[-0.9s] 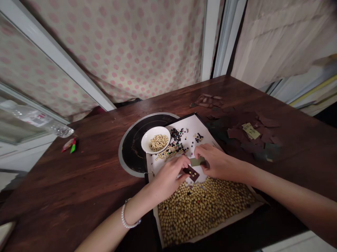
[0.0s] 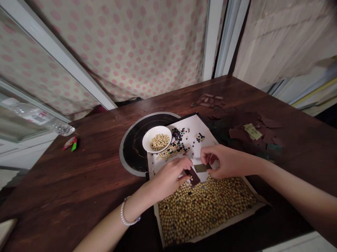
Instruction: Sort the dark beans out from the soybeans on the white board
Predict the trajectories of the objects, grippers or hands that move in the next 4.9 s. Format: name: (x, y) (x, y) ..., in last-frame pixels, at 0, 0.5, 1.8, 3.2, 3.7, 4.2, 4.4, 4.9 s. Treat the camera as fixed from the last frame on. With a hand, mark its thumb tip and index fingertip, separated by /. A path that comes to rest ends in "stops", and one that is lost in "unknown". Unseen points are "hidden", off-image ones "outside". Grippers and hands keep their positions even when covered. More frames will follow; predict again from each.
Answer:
small olive-green sandpaper piece: (200, 168) (199, 171) (190, 176) (191, 177) (193, 179) (193, 175) (193, 181) (192, 176)
left hand: (188, 175)/(193, 173) (188, 175)/(192, 174) (182, 159)/(185, 158) (179, 166)/(191, 171) (175, 169)/(188, 173) (175, 167)/(188, 168) stops
right hand: (211, 171)/(208, 167) (213, 173)/(207, 170) (202, 180)/(195, 187) (202, 179)/(192, 186) (204, 182)/(190, 188) (203, 178)/(190, 184) (203, 182)/(190, 188) (204, 179)/(192, 185)

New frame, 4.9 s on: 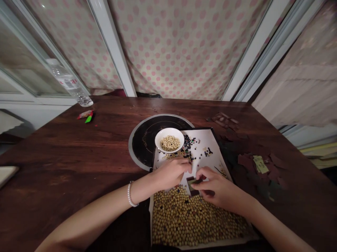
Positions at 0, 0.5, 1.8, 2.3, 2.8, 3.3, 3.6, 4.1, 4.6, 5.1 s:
small olive-green sandpaper piece: (194, 184) (194, 183) (200, 171) (201, 169) (200, 169) (201, 167) (201, 167) (201, 167) (200, 168) (199, 171)
left hand: (181, 170)/(192, 176) (183, 170)/(192, 177) (192, 189)/(195, 185) (191, 184)/(197, 189) (189, 184)/(195, 188) (188, 170)/(189, 172) (169, 138)/(167, 139) (174, 142)/(174, 141) (180, 196)/(186, 195) (187, 187)/(192, 193)
right hand: (204, 191)/(191, 193) (204, 190)/(191, 191) (206, 177)/(198, 172) (206, 175)/(198, 170) (205, 174)/(197, 170) (206, 173)/(198, 168) (205, 173)/(198, 168) (206, 173)/(199, 169) (205, 174)/(197, 169) (205, 177)/(196, 172)

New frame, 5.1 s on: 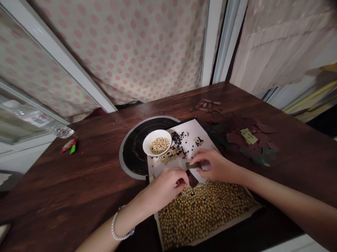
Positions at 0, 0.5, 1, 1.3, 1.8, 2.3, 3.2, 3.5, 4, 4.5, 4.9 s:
small olive-green sandpaper piece: (193, 165) (193, 163) (193, 163) (193, 163) (194, 163) (194, 162) (196, 165) (196, 168) (198, 174) (194, 169) (193, 166)
left hand: (185, 185)/(191, 189) (187, 179)/(192, 178) (188, 177)/(193, 178) (188, 174)/(195, 176) (188, 174)/(194, 176) (188, 174)/(194, 176) (186, 174)/(187, 169) (186, 174)/(187, 171) (186, 174)/(188, 172) (190, 176)/(190, 172) (192, 181)/(192, 161)
right hand: (199, 168)/(190, 167) (198, 167)/(190, 165) (198, 166)/(191, 165) (199, 167)/(191, 165) (199, 167)/(191, 165) (199, 166)/(191, 165) (203, 169)/(196, 166) (199, 169)/(195, 173) (201, 176)/(195, 181) (200, 170)/(195, 171) (197, 168)/(195, 167)

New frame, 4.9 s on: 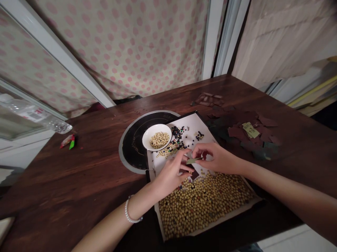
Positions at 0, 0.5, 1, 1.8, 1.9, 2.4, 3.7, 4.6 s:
left hand: (192, 174)/(192, 155) (192, 175)/(191, 154) (192, 176)/(192, 154) (192, 176)/(191, 152) (192, 176)/(191, 152) (191, 176)/(191, 153) (185, 174)/(188, 171) (187, 171)/(188, 172)
right hand: (197, 161)/(195, 161) (197, 162)/(194, 162) (197, 162)/(195, 162) (198, 162)/(195, 162) (198, 161)/(195, 162) (198, 162)/(195, 163) (204, 170)/(205, 175) (197, 169)/(196, 172)

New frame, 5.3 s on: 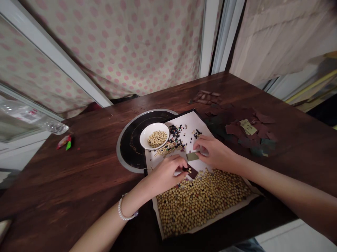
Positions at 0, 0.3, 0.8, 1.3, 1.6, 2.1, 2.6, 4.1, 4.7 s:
small olive-green sandpaper piece: (193, 156) (194, 156) (195, 156) (192, 157) (189, 171) (188, 169) (188, 167) (188, 168) (188, 171)
left hand: (185, 172)/(187, 171) (185, 172)/(188, 173) (179, 174)/(183, 177) (181, 167)/(183, 169) (181, 164)/(186, 166) (183, 165)/(187, 168) (182, 165)/(187, 167) (181, 162)/(186, 157) (181, 163)/(186, 159)
right hand: (200, 153)/(195, 152) (200, 159)/(194, 156) (202, 159)/(195, 155) (199, 161)/(193, 158) (199, 172)/(192, 175) (198, 172)/(190, 179) stops

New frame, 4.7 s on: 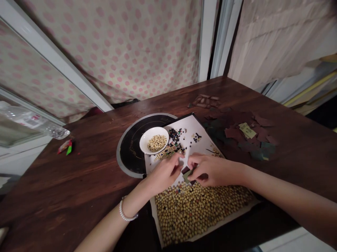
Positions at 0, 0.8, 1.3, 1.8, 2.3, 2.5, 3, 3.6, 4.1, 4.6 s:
small olive-green sandpaper piece: (188, 176) (189, 172) (191, 167) (192, 154) (190, 156) stops
left hand: (181, 167)/(186, 163) (181, 167)/(186, 163) (180, 165)/(184, 166) (191, 179)/(193, 176) (186, 176)/(191, 179) (183, 177)/(189, 179) (183, 177)/(188, 179) (156, 144)/(157, 143) (177, 184)/(179, 185) (181, 183)/(184, 186)
right hand: (199, 178)/(192, 183) (200, 176)/(191, 182) (199, 171)/(186, 167) (199, 160)/(190, 152) (198, 162)/(191, 155) stops

